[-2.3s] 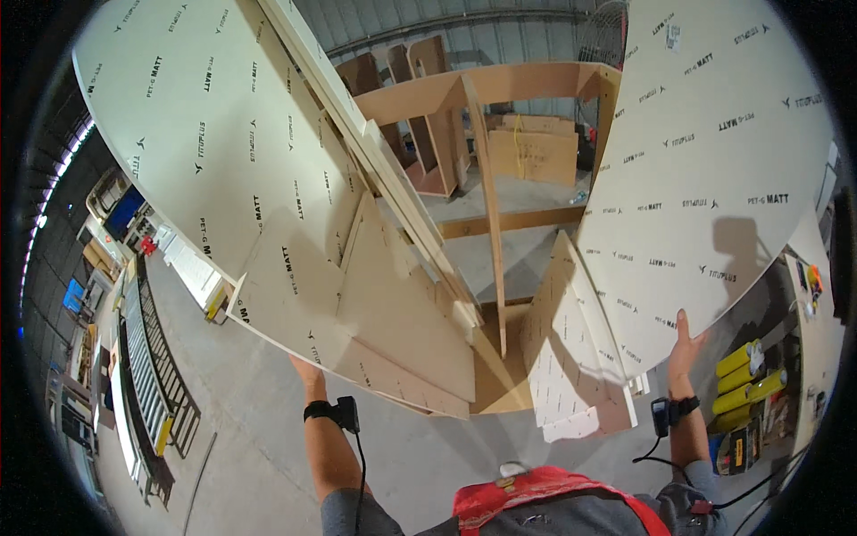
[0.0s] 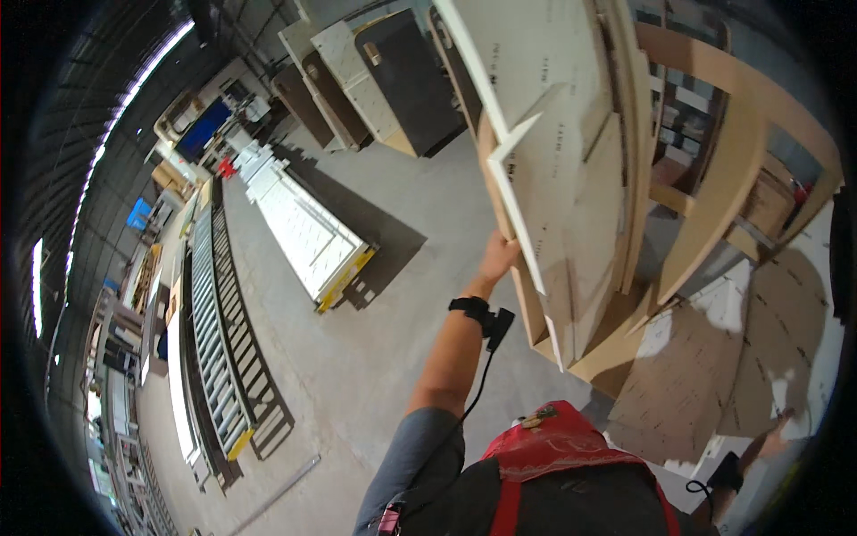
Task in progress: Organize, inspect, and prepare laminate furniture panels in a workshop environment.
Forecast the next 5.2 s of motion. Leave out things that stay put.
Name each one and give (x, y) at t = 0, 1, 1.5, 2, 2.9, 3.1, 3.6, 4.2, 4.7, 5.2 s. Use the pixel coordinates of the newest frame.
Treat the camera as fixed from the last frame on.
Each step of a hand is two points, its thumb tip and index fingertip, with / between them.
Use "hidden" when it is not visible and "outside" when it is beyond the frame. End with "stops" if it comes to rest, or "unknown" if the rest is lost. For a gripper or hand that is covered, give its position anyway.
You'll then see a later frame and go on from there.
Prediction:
wooden cart loaded with white panels: (656, 275) (618, 225) (625, 214) (625, 179) (612, 200) stops
white laminate panel with barcode label: (315, 248) (315, 248) (315, 248) (315, 248) (315, 248) (315, 248) (315, 248) (315, 248) (290, 265) (292, 261)
left hand: (521, 237)/(523, 236) (434, 147)/(436, 148) (440, 149)/(443, 144) (441, 399)/(445, 398) (394, 412)/(399, 410) (365, 405)/(372, 407) (330, 368)/(339, 374) (334, 352)/(339, 355) (318, 321)/(317, 323) (317, 325)/(321, 329)
right hand: (783, 416)/(791, 410) (763, 307)/(768, 311) (752, 316)/(776, 311) (757, 307)/(782, 307) (754, 270)/(765, 271) (685, 262)/(705, 255) (372, 281)/(370, 282) (344, 297)/(347, 300) (345, 289)/(352, 281) (346, 290)/(350, 284)

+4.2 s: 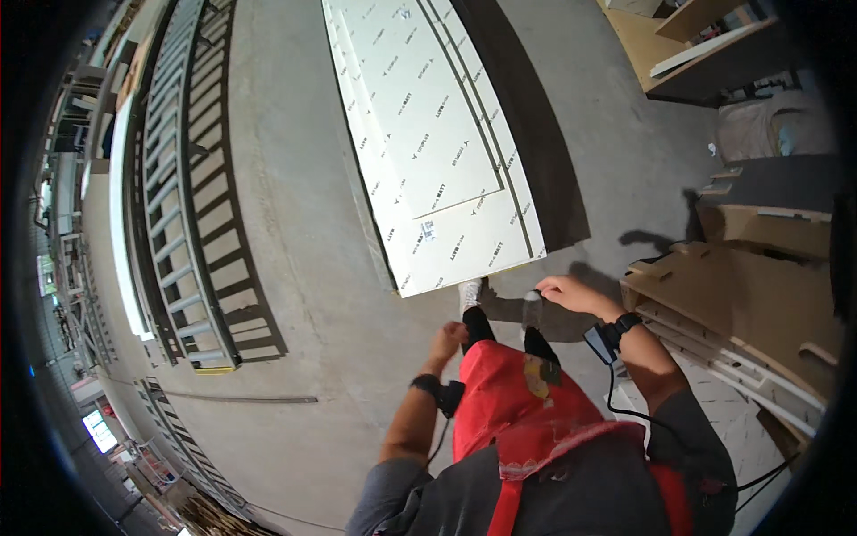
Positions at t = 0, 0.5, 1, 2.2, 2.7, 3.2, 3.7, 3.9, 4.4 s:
white laminate panel with barcode label: (428, 114) (434, 122) (436, 124) (478, 303) (501, 310) (713, 152) (793, 366) (794, 378) (782, 382)
left hand: (463, 326)/(465, 327) (417, 215)/(408, 208) (411, 217)/(411, 219) (437, 312)/(445, 307) (468, 371)/(463, 363) outside/(483, 535) outside/(523, 535) outside outside
right hand: (545, 291)/(539, 285) (491, 190)/(503, 176) (494, 195)/(501, 184) (536, 424)/(534, 413) (550, 458)/(554, 442) outside/(626, 528) unknown

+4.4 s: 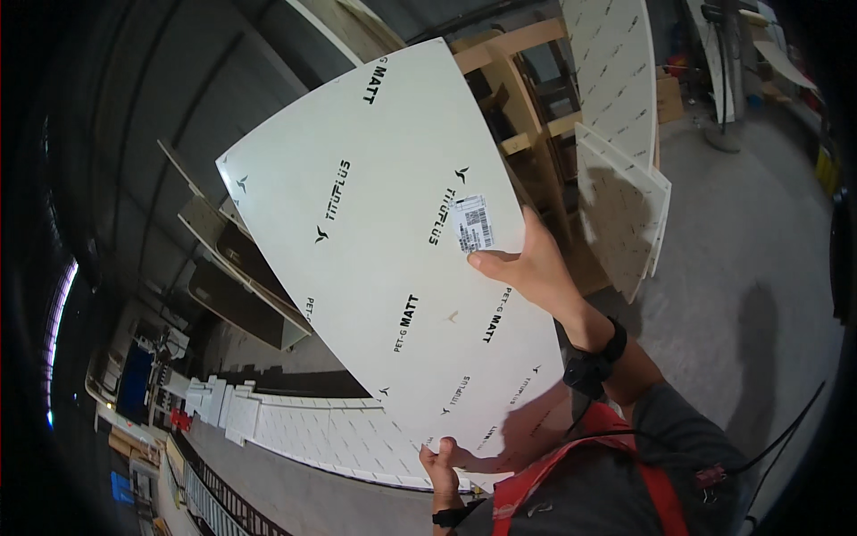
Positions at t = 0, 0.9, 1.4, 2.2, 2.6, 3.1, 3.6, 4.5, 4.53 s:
white laminate panel with barcode label: (422, 288) (344, 294) (256, 411) (256, 322) (254, 292) (227, 296) (222, 312) (207, 322) (207, 321)
left hand: (447, 440)/(443, 435) (432, 425)/(425, 414) (296, 448)/(295, 432) (263, 350)/(265, 355) (268, 326)/(268, 326) (231, 325)/(232, 326) (212, 335)/(215, 332) (200, 328)/(204, 328) (200, 326)/(204, 326)
right hand: (479, 255)/(496, 225) (470, 200)/(478, 172) (297, 357)/(299, 341) (270, 277)/(276, 277) (262, 268)/(262, 267) (242, 282)/(245, 280) (235, 302)/(236, 299) (221, 319)/(219, 319) (220, 319)/(219, 318)

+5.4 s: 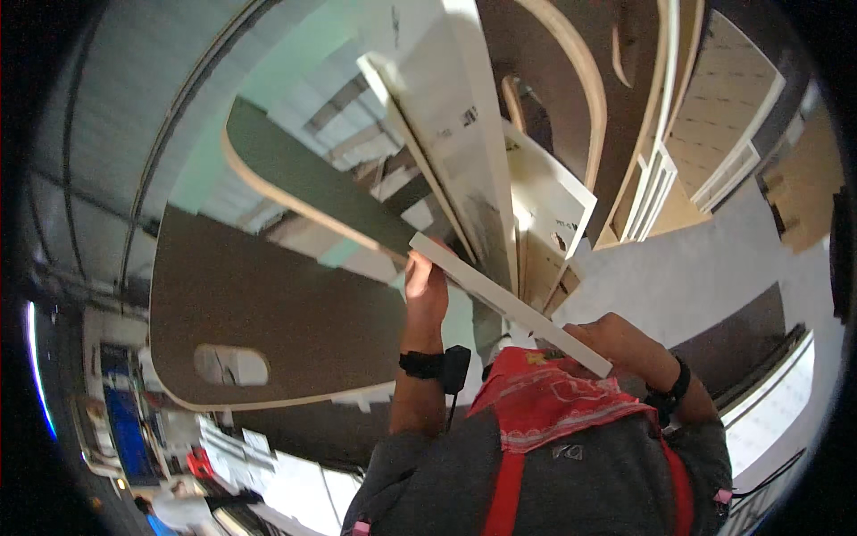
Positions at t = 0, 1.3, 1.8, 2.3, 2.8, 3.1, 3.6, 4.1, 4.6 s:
white laminate panel with barcode label: (509, 306) (481, 230) (489, 281) hidden hidden hidden hidden hidden hidden
shorter white laminate panel with label: (412, 513) (412, 513) (412, 513) (412, 513) (412, 513) (412, 513) (476, 483) (480, 477) (473, 466)
left hand: (413, 251)/(438, 251) (468, 247)/(467, 226) (544, 363)/(543, 363) (594, 475)/(592, 470) (566, 519)/(565, 513) (558, 508)/(557, 502) (526, 510)/(528, 502) (529, 506)/(531, 498) (516, 522)/(518, 511)
right hand: (572, 365)/(565, 344) (533, 392)/(539, 392) (537, 433)/(538, 429) (544, 505)/(543, 501) (496, 507)/(498, 501) (495, 514)/(501, 508) (481, 512)/(487, 498) (472, 513)/(476, 508) (447, 513)/(457, 507)

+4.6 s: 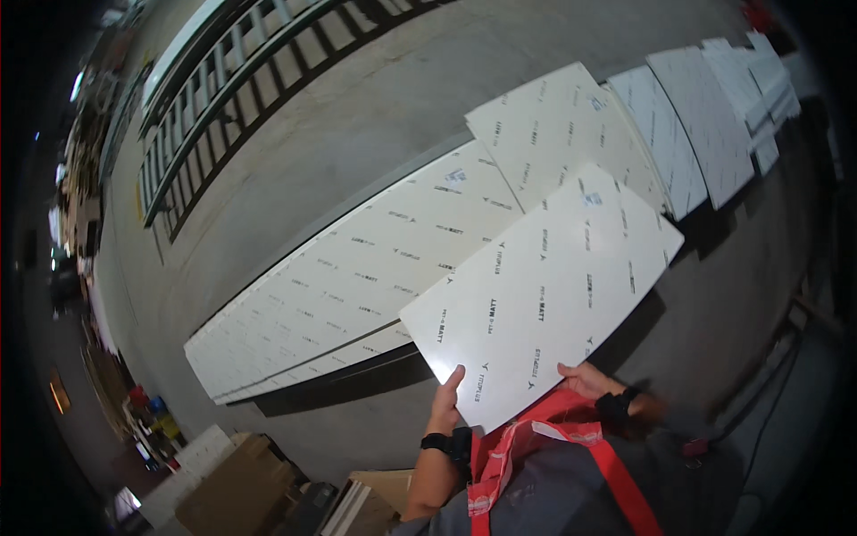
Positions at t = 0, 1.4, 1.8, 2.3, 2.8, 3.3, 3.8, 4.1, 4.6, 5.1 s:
shorter white laminate panel with label: (542, 297) (269, 483) (275, 495) (287, 522) outside outside outside stops
left hand: (460, 368)/(465, 362) outside outside outside outside outside outside outside outside outside
right hand: (561, 362)/(550, 353) (283, 452)/(300, 452) (268, 462)/(284, 464) (258, 487)/(273, 494) (298, 514)/(302, 515) outside outside outside outside outside

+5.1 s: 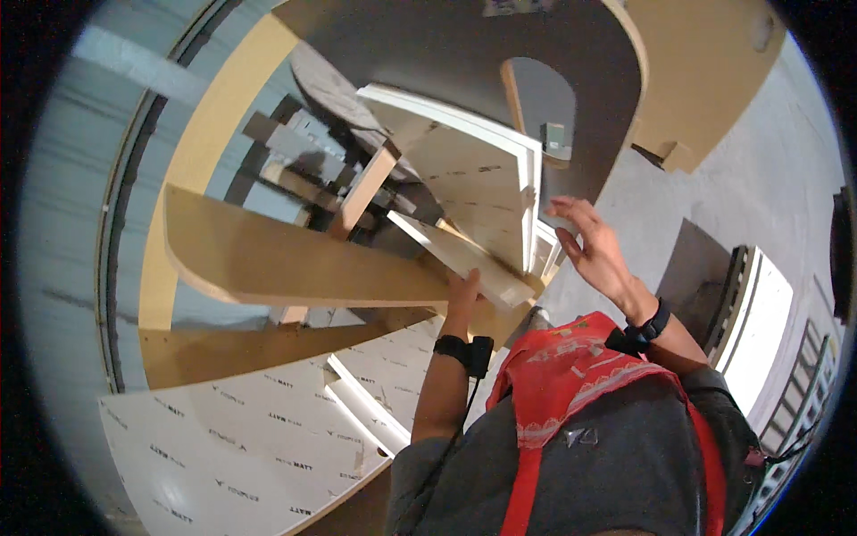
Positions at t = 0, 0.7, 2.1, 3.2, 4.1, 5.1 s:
shorter white laminate panel with label: (462, 259) (490, 232) hidden hidden hidden hidden
long white laminate panel: (631, 527) (631, 527) (631, 527) (631, 527) (631, 527) (647, 493)
left hand: (476, 271)/(470, 266) (530, 312)/(528, 314) (667, 450)/(668, 442) (700, 461)/(701, 455) (660, 467)/(656, 460) (677, 435)/(666, 433)
right hand: (566, 232)/(556, 209) (628, 376)/(633, 366) (612, 497)/(613, 492) (639, 514)/(637, 511) (633, 519)/(632, 517) (680, 500)/(679, 504)

